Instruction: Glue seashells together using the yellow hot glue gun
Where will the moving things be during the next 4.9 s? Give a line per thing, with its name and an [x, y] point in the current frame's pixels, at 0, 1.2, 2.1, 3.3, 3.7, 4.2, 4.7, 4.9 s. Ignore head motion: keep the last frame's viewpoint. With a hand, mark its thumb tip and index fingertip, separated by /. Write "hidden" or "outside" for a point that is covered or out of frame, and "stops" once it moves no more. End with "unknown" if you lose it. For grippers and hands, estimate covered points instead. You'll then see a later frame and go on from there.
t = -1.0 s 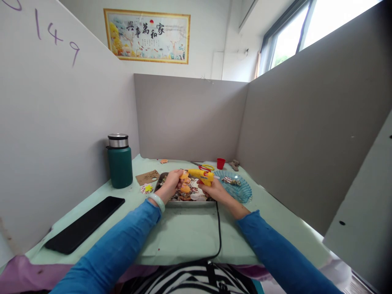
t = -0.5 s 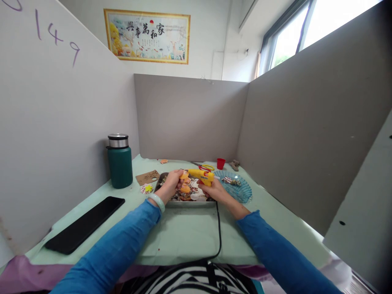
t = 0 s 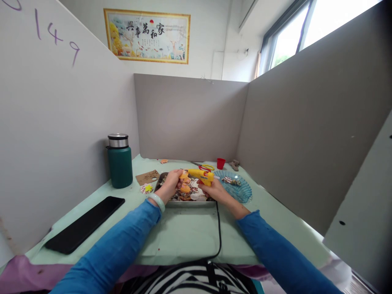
yellow hot glue gun: [203, 175] [203, 175] [202, 174] [200, 178] [200, 177] [200, 176] [195, 195] [195, 195]

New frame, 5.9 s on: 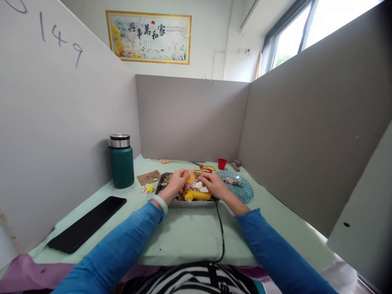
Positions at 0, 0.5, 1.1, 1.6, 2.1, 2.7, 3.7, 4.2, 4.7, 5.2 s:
orange seashell piece: [190, 177] [193, 179] [193, 178] [194, 179] [194, 179] [194, 180] [194, 184] stops
left hand: [191, 173]/[190, 176] [196, 175]/[196, 177] [194, 173]/[195, 173] [196, 173]/[197, 175] [200, 175]/[198, 177] [199, 174]/[198, 175] [199, 175]/[198, 178] [198, 176]/[195, 183] stops

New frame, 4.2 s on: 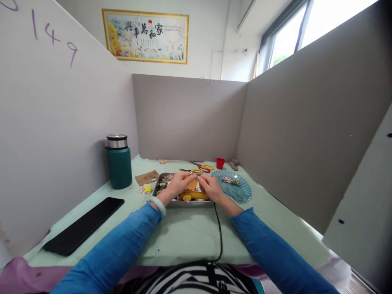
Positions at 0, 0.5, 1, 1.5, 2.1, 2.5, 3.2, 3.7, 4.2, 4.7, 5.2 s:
left hand: [196, 176]/[193, 183] [198, 177]/[196, 183] [197, 177]/[195, 183] [197, 176]/[196, 182] [198, 176]/[193, 180] [197, 176]/[193, 180] [199, 179]/[198, 182] [196, 175]/[196, 177] [197, 177]/[196, 178] [196, 176]/[194, 178] [195, 176]/[196, 174]

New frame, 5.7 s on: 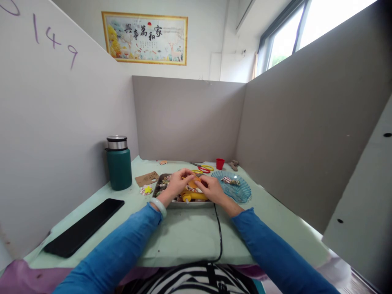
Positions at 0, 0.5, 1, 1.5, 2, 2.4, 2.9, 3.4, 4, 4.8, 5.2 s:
left hand: [194, 176]/[193, 175] [192, 176]/[194, 172] [199, 180]/[196, 175] [195, 177]/[194, 174] [196, 178]/[196, 179] [196, 178]/[195, 180] [196, 179]/[196, 182] [196, 180]/[195, 183] [195, 181]/[194, 185] stops
right hand: [196, 181]/[200, 188] [195, 182]/[199, 187] [193, 186]/[198, 186] [198, 177]/[199, 174] [197, 178]/[199, 181] [196, 179]/[199, 183] [196, 180]/[197, 180] [197, 179]/[198, 179] [196, 181]/[198, 183] stops

